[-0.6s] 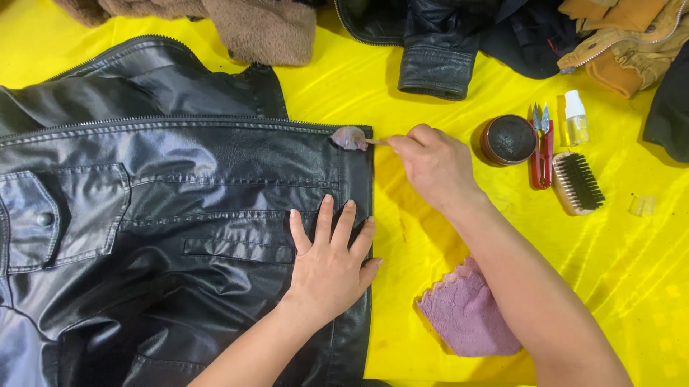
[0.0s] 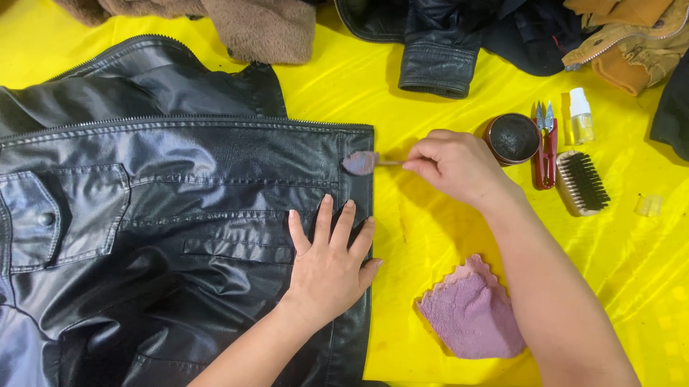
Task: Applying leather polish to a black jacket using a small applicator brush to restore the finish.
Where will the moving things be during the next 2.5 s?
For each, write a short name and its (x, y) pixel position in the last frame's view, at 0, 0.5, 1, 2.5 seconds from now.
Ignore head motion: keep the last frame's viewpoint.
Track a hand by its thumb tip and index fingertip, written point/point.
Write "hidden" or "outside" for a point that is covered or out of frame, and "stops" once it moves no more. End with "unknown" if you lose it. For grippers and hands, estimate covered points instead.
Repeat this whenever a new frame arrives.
small polish applicator brush: (371, 162) (368, 139) (376, 157) (527, 154)
left hand: (379, 260)/(370, 224) (378, 261)/(369, 226) (378, 260)/(369, 224) (376, 357)/(373, 319)
right hand: (406, 166)/(412, 163) (406, 152)/(399, 140) (417, 154)/(407, 149) (547, 205)/(548, 181)

